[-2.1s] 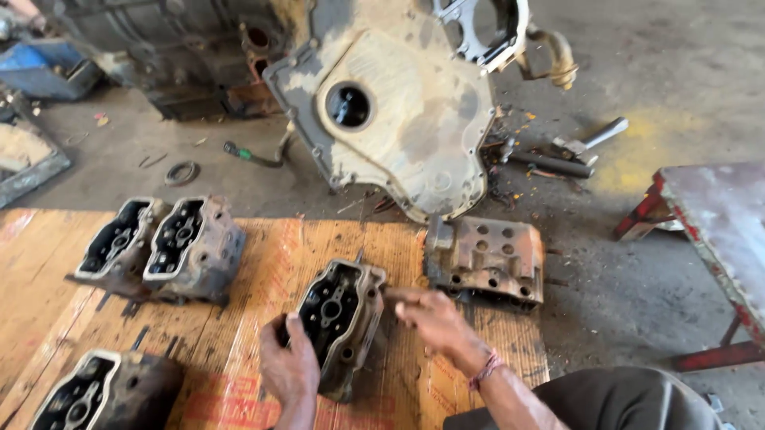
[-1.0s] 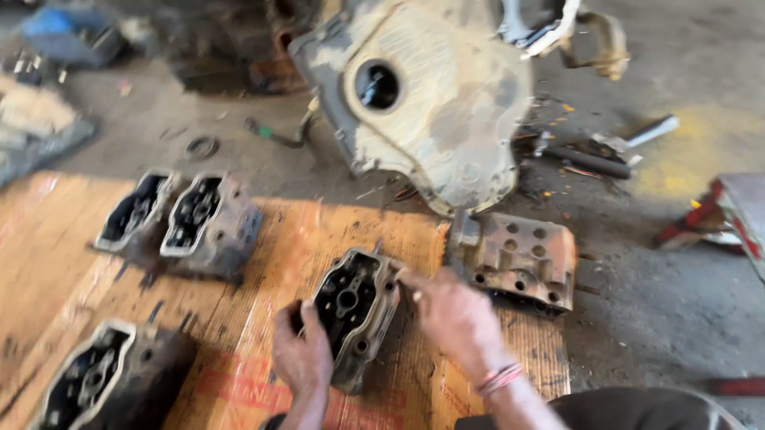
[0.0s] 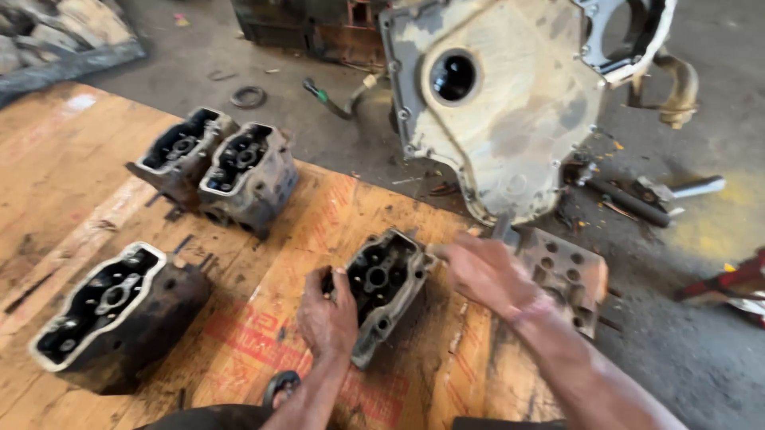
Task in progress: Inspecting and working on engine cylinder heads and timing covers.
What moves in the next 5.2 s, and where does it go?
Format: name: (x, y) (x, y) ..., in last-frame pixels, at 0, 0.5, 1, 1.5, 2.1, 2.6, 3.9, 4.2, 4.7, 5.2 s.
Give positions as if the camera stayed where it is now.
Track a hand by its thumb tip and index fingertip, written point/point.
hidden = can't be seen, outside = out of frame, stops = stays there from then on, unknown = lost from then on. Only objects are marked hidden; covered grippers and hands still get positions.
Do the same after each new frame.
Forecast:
greasy grey cylinder head: (382, 293) (383, 292) (384, 291) (429, 294) (381, 293) (399, 295) (413, 282) stops
flat metal scraper: (442, 253) (442, 253) (451, 320) (464, 334) (465, 297) (443, 258) (450, 321) (453, 330) (450, 351) (448, 348)
left hand: (337, 273)/(326, 272) (335, 275)/(323, 275) (341, 268)/(328, 268) (431, 258)/(416, 232) (348, 255)/(348, 246) (378, 262)/(360, 247) (401, 265)/(365, 252) (401, 266)/(367, 253) (403, 264)/(378, 255) (399, 264)/(375, 256)
right hand: (456, 258)/(443, 247) (446, 267)/(429, 250) (443, 328)/(466, 296) (457, 341)/(467, 323) (458, 311)/(474, 285) (439, 272)/(448, 274) (455, 340)/(443, 325) (455, 342)/(445, 326) (451, 353)/(440, 335) (447, 359)/(435, 347)

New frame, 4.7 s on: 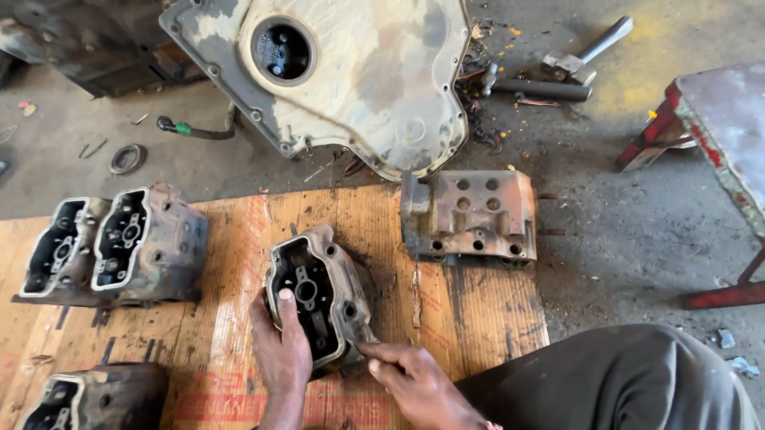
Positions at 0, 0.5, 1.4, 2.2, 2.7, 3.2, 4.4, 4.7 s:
greasy grey cylinder head: (317, 300) (320, 299) (319, 301) (316, 306) (312, 311) (299, 311) (301, 315) (303, 309)
flat metal scraper: (369, 354) (374, 346) (372, 343) (367, 375) (374, 389) (379, 357) (381, 358) (384, 348)
left hand: (287, 292)/(272, 287) (286, 292)/(271, 288) (287, 292)/(271, 289) (282, 298)/(263, 296) (277, 300)/(257, 303) (267, 304)/(247, 308) stops
right hand: (367, 357)/(359, 339) (371, 361)/(364, 349) (369, 359)/(367, 348) (380, 391)/(372, 384) (376, 392)/(365, 369) (401, 363)/(368, 349) (404, 360)/(365, 350) (409, 354)/(366, 347)

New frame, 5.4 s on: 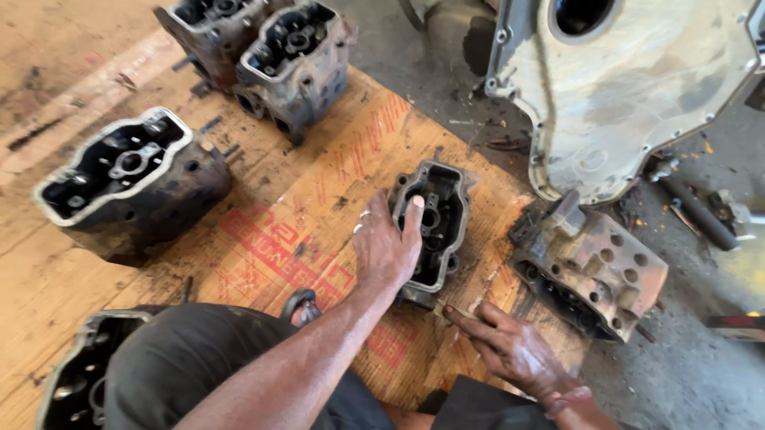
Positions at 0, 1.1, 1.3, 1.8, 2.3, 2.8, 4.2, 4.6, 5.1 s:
flat metal scraper: (455, 318) (460, 310) (455, 300) (449, 306) (473, 321) (453, 318) (447, 299) (448, 298) (445, 310)
right hand: (476, 340)/(452, 308) (479, 331)/(451, 300) (471, 331)/(449, 299) (480, 332)/(444, 298) (489, 340)/(468, 312) (454, 329)/(447, 301) (441, 315)/(440, 299) (448, 317)/(445, 292) (454, 331)/(447, 305)

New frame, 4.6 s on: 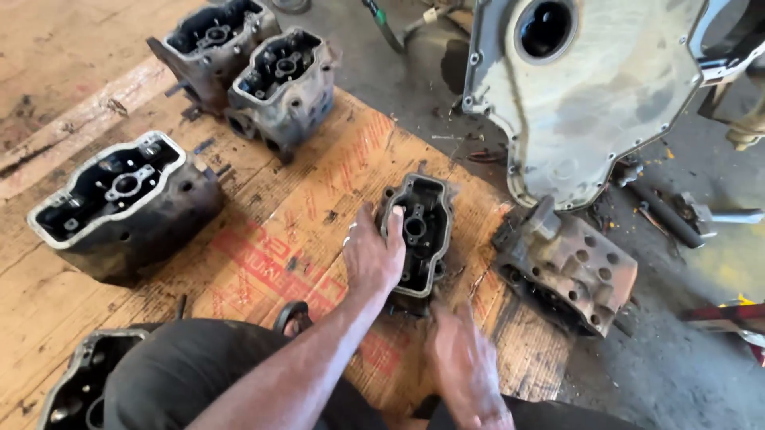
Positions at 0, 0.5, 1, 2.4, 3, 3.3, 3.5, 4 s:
flat metal scraper: (438, 308) (435, 320) (435, 321) (423, 333) (439, 318) (432, 310) stops
right hand: (439, 327)/(435, 303) (445, 339)/(437, 316) (436, 335)/(428, 314) (423, 351)/(421, 322) (441, 337)/(432, 314) (445, 326)/(436, 312) (442, 334)/(430, 315) (447, 325)/(438, 317)

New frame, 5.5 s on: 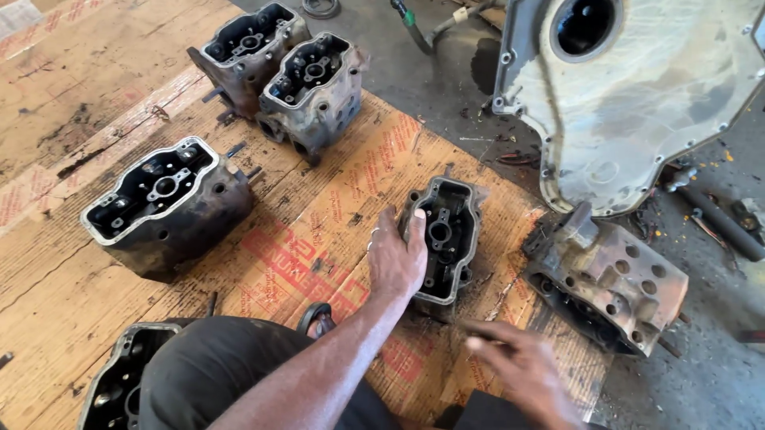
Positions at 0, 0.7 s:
flat metal scraper: (476, 331) (458, 324)

